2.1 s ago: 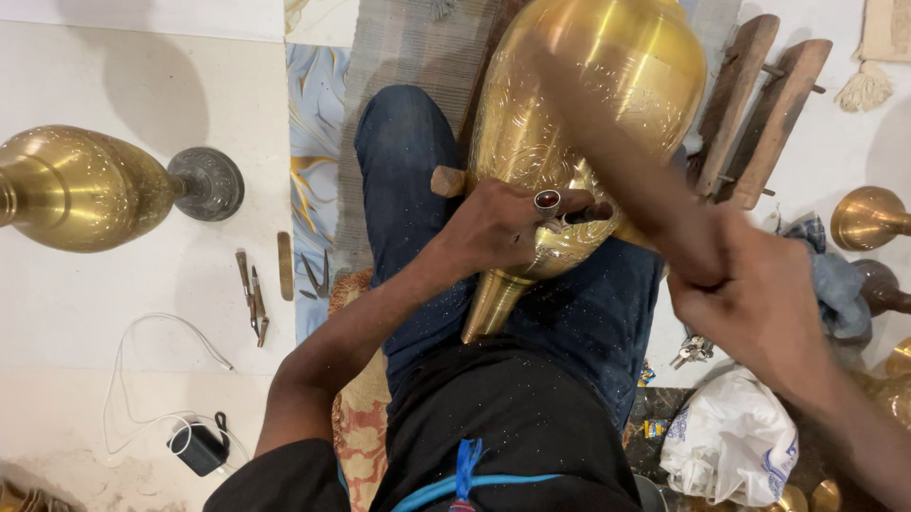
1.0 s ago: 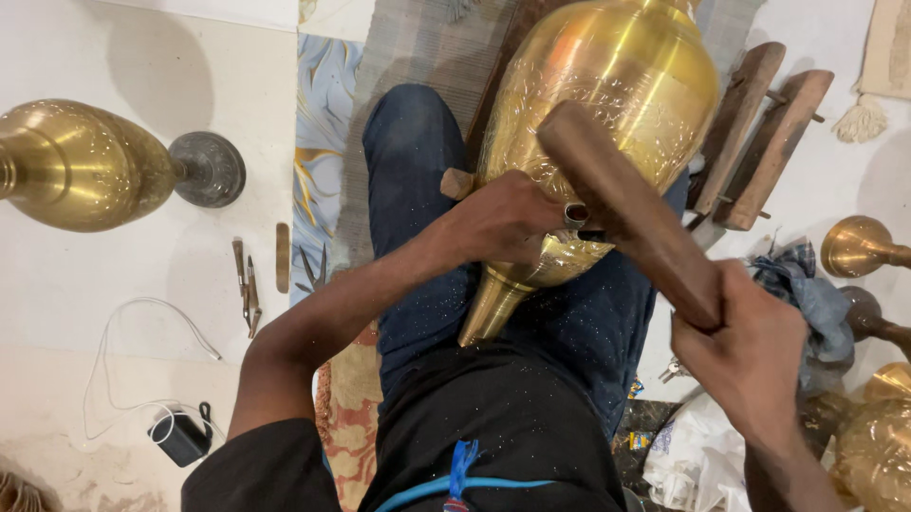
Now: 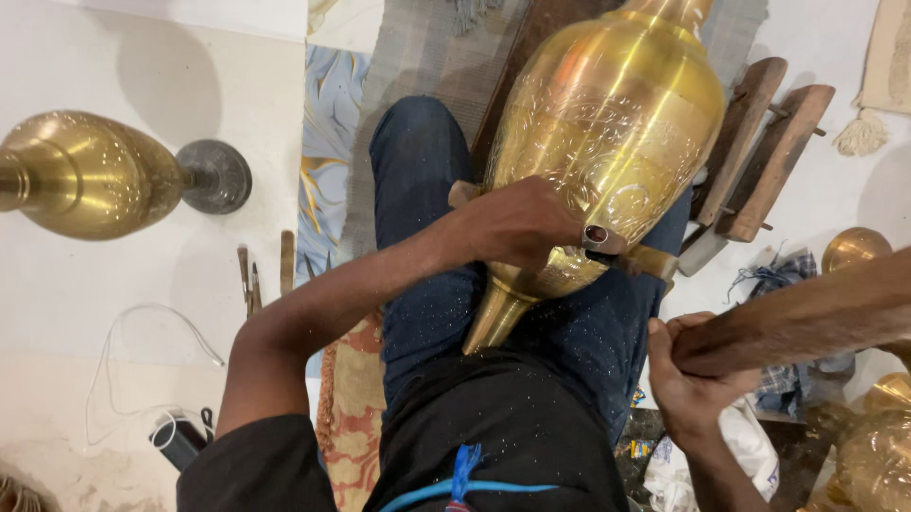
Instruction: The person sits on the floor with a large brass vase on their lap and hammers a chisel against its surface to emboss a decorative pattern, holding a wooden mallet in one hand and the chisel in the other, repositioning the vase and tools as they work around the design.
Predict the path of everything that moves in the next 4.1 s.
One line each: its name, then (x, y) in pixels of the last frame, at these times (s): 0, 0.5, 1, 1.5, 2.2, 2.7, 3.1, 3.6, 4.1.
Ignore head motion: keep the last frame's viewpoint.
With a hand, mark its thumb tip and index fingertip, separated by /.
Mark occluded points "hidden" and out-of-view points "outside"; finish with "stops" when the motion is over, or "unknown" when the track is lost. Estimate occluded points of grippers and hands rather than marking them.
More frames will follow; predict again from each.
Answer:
long wooden mallet stick: (804, 316) (694, 283) (658, 263) (641, 255) (681, 210) (670, 179) (689, 152) (574, 180) (576, 177)
small metal chisel: (601, 257) (600, 261) (598, 257) (586, 253) (554, 175) (554, 198) (542, 212) (531, 213) (524, 216)
left hand: (538, 238)/(588, 238) (541, 244)/(561, 241) (545, 244)/(562, 240) (535, 236)/(595, 241) (543, 204)/(554, 191) (523, 202)/(556, 179) (521, 211)/(554, 190) stops
right hand: (656, 315)/(678, 328) (648, 335)/(676, 333) (643, 335)/(672, 329) (642, 340)/(672, 333) (606, 306)/(627, 290) (618, 301)/(645, 274) (634, 292)/(668, 256) (647, 290)/(668, 261) (648, 297)/(668, 254)

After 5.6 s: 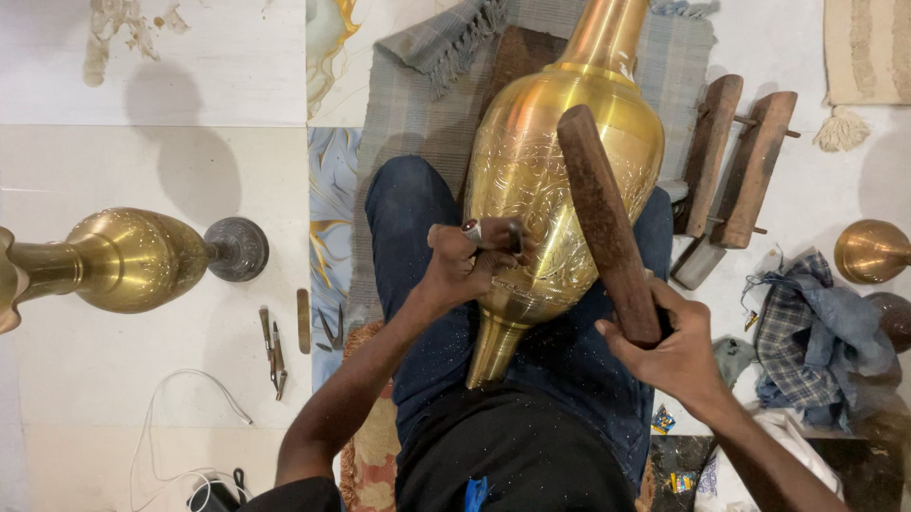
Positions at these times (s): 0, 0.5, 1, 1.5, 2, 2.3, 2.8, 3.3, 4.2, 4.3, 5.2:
long wooden mallet stick: (609, 228) (620, 209) (578, 223) (540, 246) (547, 252) (551, 254) (613, 212) (531, 224) (467, 208) (456, 178) (487, 220)
small metal chisel: (517, 242) (535, 257) (540, 257) hidden hidden hidden (482, 217) (492, 240) (492, 241) (490, 239) (489, 247)
left hand: (509, 247)/(526, 230) (503, 261)/(534, 245) (505, 262)/(538, 243) (507, 269)/(532, 252) (512, 266)/(530, 252) (504, 270)/(531, 250) (503, 240)/(504, 229) (493, 248)/(505, 233) (491, 243)/(504, 239) (494, 245)/(509, 239) (489, 241)/(500, 245)
right hand: (603, 329)/(618, 305) (623, 316)/(643, 278) (634, 320)/(644, 283) (629, 323)/(643, 281) (629, 331)/(640, 281) (627, 329)/(639, 281) (597, 310)/(623, 290) (618, 307)/(606, 252) (586, 251)/(564, 203) (586, 252)/(571, 214) (591, 252)/(574, 214)

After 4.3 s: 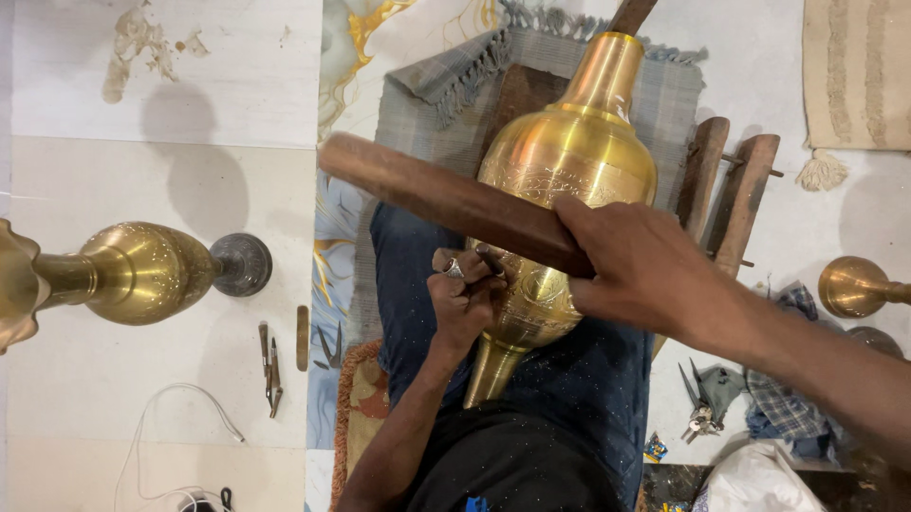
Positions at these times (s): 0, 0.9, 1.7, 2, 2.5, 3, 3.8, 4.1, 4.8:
long wooden mallet stick: (461, 205) (489, 245) (477, 242) (484, 241) (476, 236) (462, 227) (663, 285) (622, 269) (489, 204)
small metal chisel: (490, 263) (489, 270) (490, 269) (489, 267) (487, 266) (484, 262) (505, 242) (517, 258) (506, 253)
left hand: (494, 269)/(509, 264) (489, 265)/(499, 269) (496, 265)/(505, 260) (494, 262)/(503, 257) (488, 261)/(505, 260) (494, 264)/(507, 255) (515, 264)/(525, 254) (510, 266)/(520, 245) (498, 259)/(518, 251)
right hand: (583, 279)/(569, 242) (588, 279)/(573, 242) (578, 276)/(560, 241) (590, 273)/(577, 240) (580, 279)/(562, 230) (582, 271)/(565, 235) (590, 363)/(606, 345) (593, 353)/(620, 332) (619, 289)/(596, 252)

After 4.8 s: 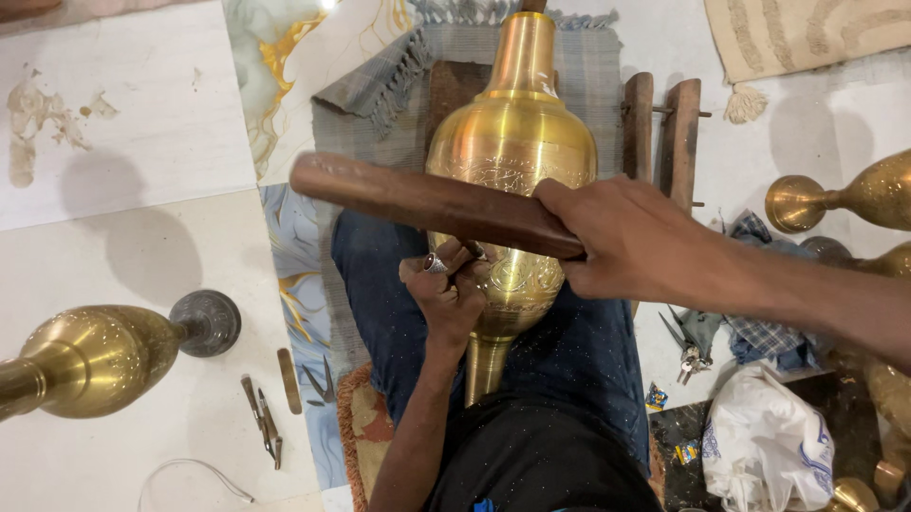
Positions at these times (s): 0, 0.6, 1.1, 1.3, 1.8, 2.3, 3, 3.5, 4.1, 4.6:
long wooden mallet stick: (443, 205) (458, 226) (459, 229) (424, 177) (419, 184) (415, 181) (446, 220) (447, 216) (571, 184) (484, 211)
right hand: (585, 259)/(556, 228) (574, 252)/(529, 196) (564, 245)/(524, 188) (580, 246)/(549, 212) (576, 254)/(545, 211) (569, 257)/(551, 214) (581, 258)/(556, 224) (585, 267)/(570, 236) (581, 294)/(579, 253) (576, 281)/(558, 230)

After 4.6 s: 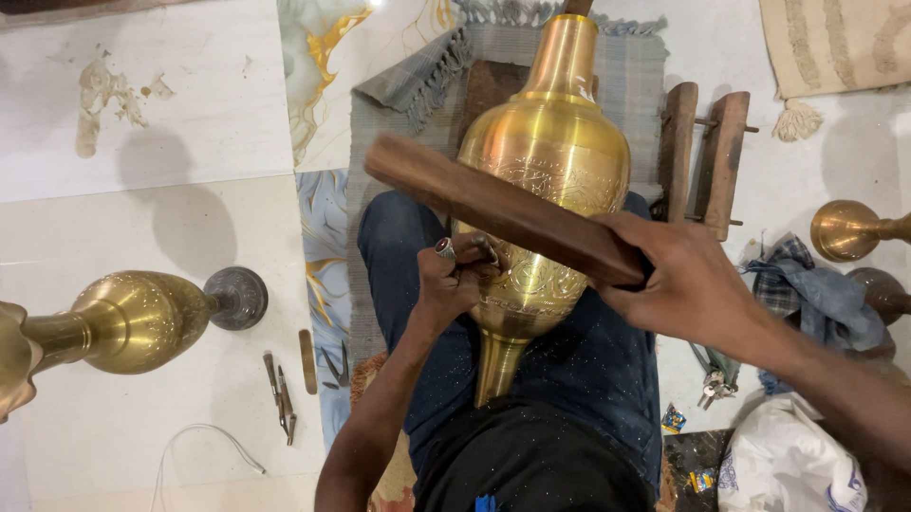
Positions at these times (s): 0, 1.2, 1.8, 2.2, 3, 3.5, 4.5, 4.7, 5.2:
long wooden mallet stick: (510, 212) (468, 210) (468, 198) (471, 210) (548, 216) (537, 174) (499, 231) (497, 229) (504, 214)
small metal chisel: (488, 252) (488, 253) (493, 254) (495, 257) (504, 256) (497, 254) (502, 267) stops
left hand: (488, 253)/(500, 237) (479, 256)/(499, 238) (490, 256)/(503, 237) (488, 261)/(507, 235) (493, 250)/(510, 247) (489, 254)/(502, 233) (495, 256)/(508, 255) (483, 260)/(507, 253) (478, 265)/(507, 242)
right hand: (597, 289)/(583, 236) (599, 277)/(592, 244) (596, 278)/(591, 247) (591, 279)/(586, 241) (582, 321)/(589, 277) (593, 291)/(599, 255) (621, 297)/(618, 251) (606, 291)/(607, 251) (621, 298)/(613, 264)

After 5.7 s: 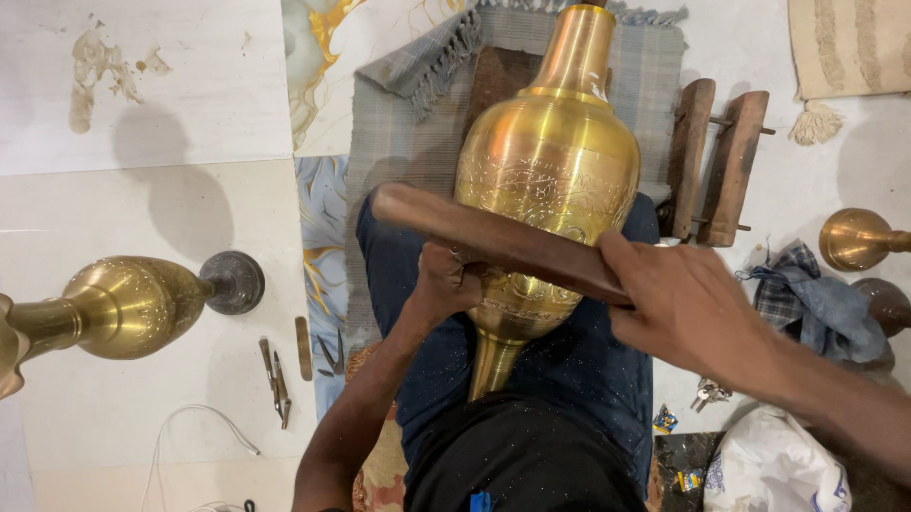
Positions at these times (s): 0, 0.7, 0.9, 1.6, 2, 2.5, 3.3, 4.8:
long wooden mallet stick: (505, 245) (502, 239) (504, 206) (500, 198) (503, 228) (527, 158) (616, 274) (566, 232)
small metal chisel: (503, 259) (503, 260) (503, 260) (505, 255) (505, 260) (511, 251) (315, 221) (530, 260)
left hand: (483, 254)/(506, 249) (494, 251)/(513, 245) (483, 253)/(511, 236) (491, 255)/(517, 234) (487, 250)/(517, 237) (495, 253)/(520, 234) (342, 211)/(320, 203) (497, 264)/(526, 247)
right hand: (614, 303)/(610, 245) (615, 298)/(608, 260) (614, 300)/(618, 263) (604, 296)/(607, 259) (610, 298)/(611, 255) (600, 285)/(611, 242) (561, 352)/(577, 331) (612, 322)/(622, 278)

